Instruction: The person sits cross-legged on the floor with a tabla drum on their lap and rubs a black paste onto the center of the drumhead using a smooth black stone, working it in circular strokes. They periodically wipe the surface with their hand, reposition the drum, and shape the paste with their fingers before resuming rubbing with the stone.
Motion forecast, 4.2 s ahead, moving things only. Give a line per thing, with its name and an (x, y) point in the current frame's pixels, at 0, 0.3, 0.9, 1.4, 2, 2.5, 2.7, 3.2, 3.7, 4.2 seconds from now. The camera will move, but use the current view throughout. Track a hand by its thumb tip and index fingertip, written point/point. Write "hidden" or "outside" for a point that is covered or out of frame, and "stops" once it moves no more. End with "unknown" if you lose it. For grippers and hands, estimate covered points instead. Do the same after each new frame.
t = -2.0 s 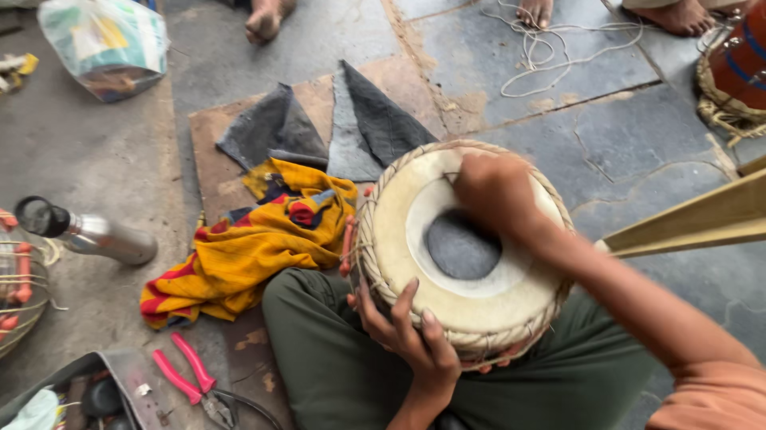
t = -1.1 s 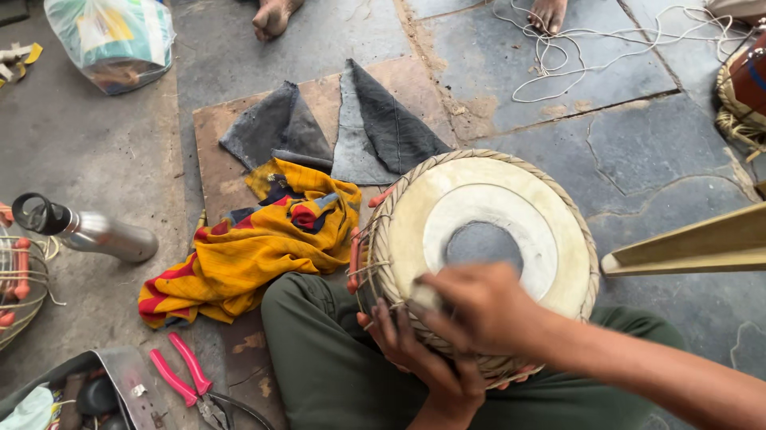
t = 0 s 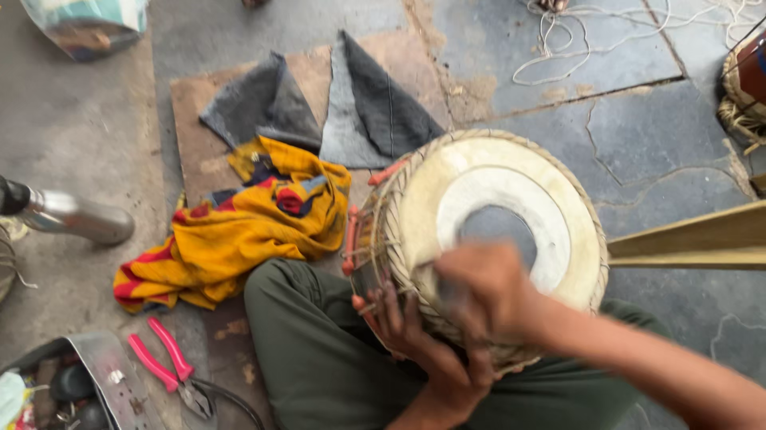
tabla drum with cream head and black center: (481, 251) (481, 251) (462, 258) (477, 251) (470, 254) (473, 258) (464, 262) stops
smooth black rubbing stone: (445, 284) (406, 270) (488, 107) (426, 255) (550, 160) (490, 201) (490, 201) (497, 205) (498, 203) (510, 204)
left hand: (464, 334)/(401, 297) (470, 335)/(402, 298) (451, 341)/(390, 306) (468, 340)/(401, 312) (458, 328)/(397, 302) (441, 336)/(388, 312) (439, 339)/(384, 313) (435, 350)/(381, 321) stops
right hand: (451, 251)/(457, 238) (438, 239)/(442, 231) (473, 128)/(475, 120) (452, 216)/(454, 205) (505, 188)/(519, 189) (481, 188)/(486, 175) (483, 198)/(485, 191) (477, 194)/(477, 187) (475, 193)/(476, 185) (487, 192)/(490, 177)

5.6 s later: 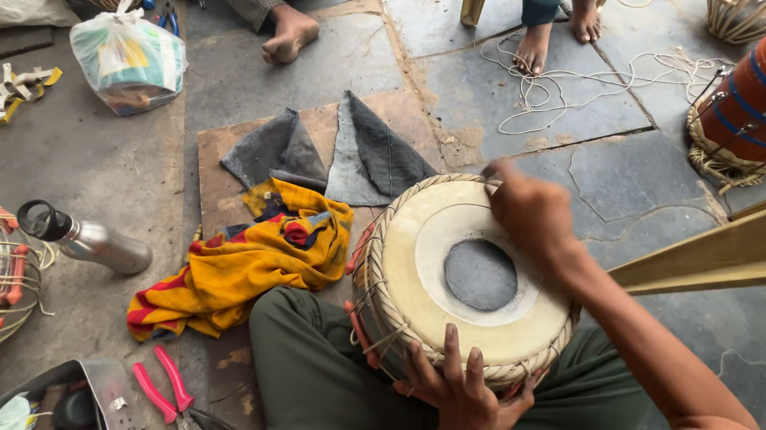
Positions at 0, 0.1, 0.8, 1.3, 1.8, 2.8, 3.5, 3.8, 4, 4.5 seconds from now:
smooth black rubbing stone: (500, 193) (481, 235) (450, 271) (459, 343) (451, 300) (486, 273) (470, 259) (515, 366) (441, 203) (493, 292)
left hand: (535, 365)/(474, 341) (533, 367)/(470, 342) (502, 394)/(442, 324) (472, 356)/(447, 321) (469, 328)/(475, 296) (488, 280)/(485, 269) (492, 288)/(490, 271) (491, 324)/(486, 312) (473, 255)/(466, 247) (497, 293)/(493, 287)
right hand: (466, 201)/(468, 189) (460, 222)/(459, 202) (466, 260)/(450, 222) (510, 234)/(517, 191) (509, 235)/(505, 203) (508, 233)/(506, 205) (517, 230)/(511, 206) stops

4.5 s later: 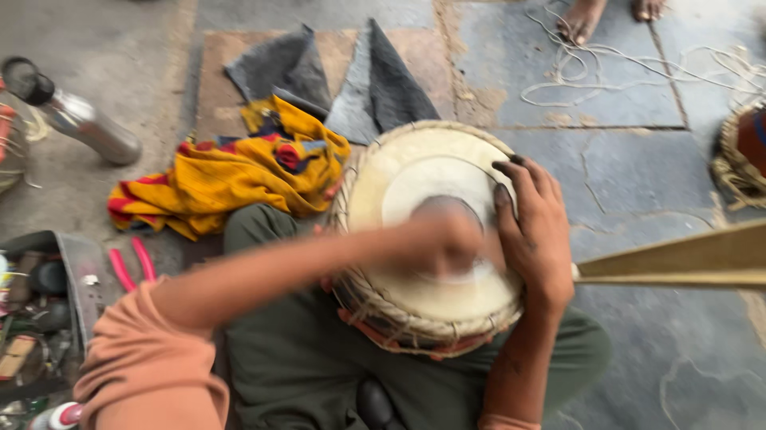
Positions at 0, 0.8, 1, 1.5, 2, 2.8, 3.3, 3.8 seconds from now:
smooth black rubbing stone: (461, 245) (464, 282) (441, 173) (437, 158) (479, 273) (468, 255) (475, 313) (456, 159)
left hand: (465, 247)/(462, 241) (471, 282)/(464, 275) (470, 242)/(486, 236) (459, 196)/(456, 196) (481, 281)/(481, 281) (479, 269)/(490, 263) (470, 290)/(497, 294) (479, 202)/(493, 185)

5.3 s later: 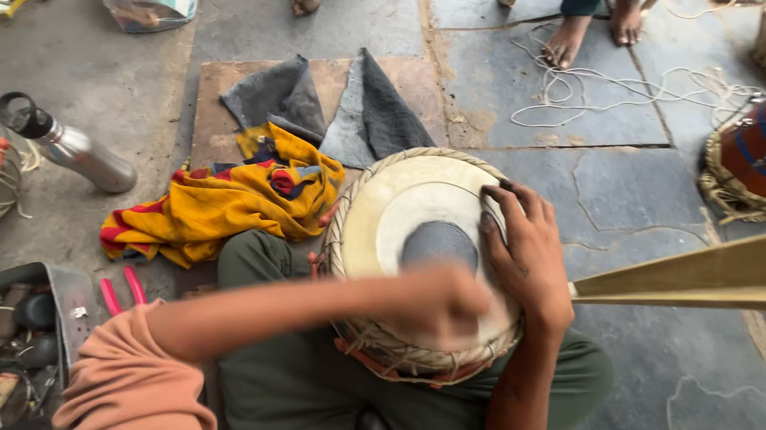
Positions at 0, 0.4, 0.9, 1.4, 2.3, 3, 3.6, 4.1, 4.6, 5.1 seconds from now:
smooth black rubbing stone: (461, 308) (453, 292) (453, 318) (413, 188) (444, 267) (439, 228) (464, 238) (462, 204) (502, 372) (474, 179)
left hand: (456, 310)/(445, 296) (468, 300)/(457, 289) (449, 296)/(445, 288) (435, 275)/(447, 262) (443, 301)/(444, 287) (456, 261)/(454, 254) (466, 258)/(503, 253) (467, 240)/(503, 228) (474, 351)/(507, 355) (479, 226)/(490, 216)
right hand: (487, 221)/(490, 188) (489, 225)/(492, 190) (491, 222)/(491, 190) (492, 223)/(489, 189) (490, 225)/(490, 191) (490, 225)/(488, 193) (506, 219)/(495, 194) (523, 208)/(516, 185) (550, 205)/(537, 185) (533, 203)/(535, 184)

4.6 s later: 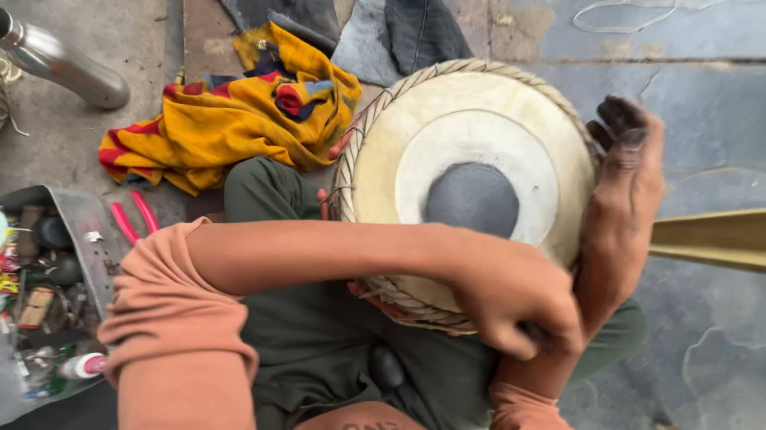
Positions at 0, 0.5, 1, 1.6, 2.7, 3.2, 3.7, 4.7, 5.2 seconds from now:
tabla drum with cream head and black center: (464, 197) (457, 199) (459, 194) (464, 195) (459, 205) (458, 208) (461, 208) (432, 223) (449, 222)
smooth black rubbing stone: (533, 331) (527, 98) (473, 303) (523, 150) (453, 180) (456, 189) (457, 188) (486, 54) (490, 62)
left hand: (503, 305)/(542, 314) (525, 160)/(542, 148) (473, 298)/(474, 287) (540, 199)/(554, 186) (466, 186)/(453, 176) (474, 196)/(478, 182) (473, 196)/(476, 184) (512, 83)/(503, 73) (508, 78)/(515, 71)
right hand: (629, 137)/(613, 109) (606, 134)/(611, 107) (602, 142)/(605, 109) (614, 140)/(613, 114) (613, 139)/(607, 114) (595, 142)/(600, 112) (582, 143)/(590, 114) (487, 272)/(513, 206) (457, 372)/(490, 307)

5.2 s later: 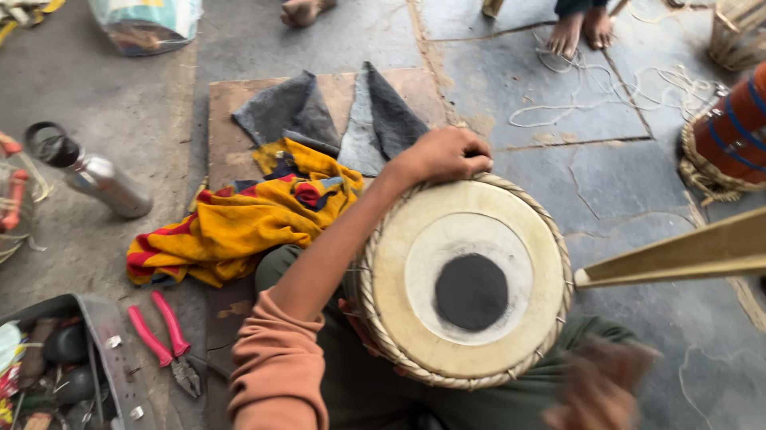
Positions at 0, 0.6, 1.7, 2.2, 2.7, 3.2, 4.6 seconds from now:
tabla drum with cream head and black center: (461, 278) (467, 280) (464, 280) (463, 258) (456, 258) (441, 215) (419, 224)
smooth black rubbing stone: (472, 155) (475, 158) (471, 150) (446, 133) (383, 151) (534, 264) (448, 328)
left hand: (487, 164)/(489, 160) (496, 171)/(488, 169) (495, 166)/(483, 166) (463, 135)/(455, 141) (397, 142)/(387, 147) (391, 330)/(367, 302) (342, 312)/(323, 300)
right hand: (504, 407)/(517, 341) (463, 392)/(469, 329) (504, 371)/(523, 311) (545, 311)/(584, 267) (550, 320)/(546, 294) (532, 260)/(526, 264) (434, 329)/(450, 320)

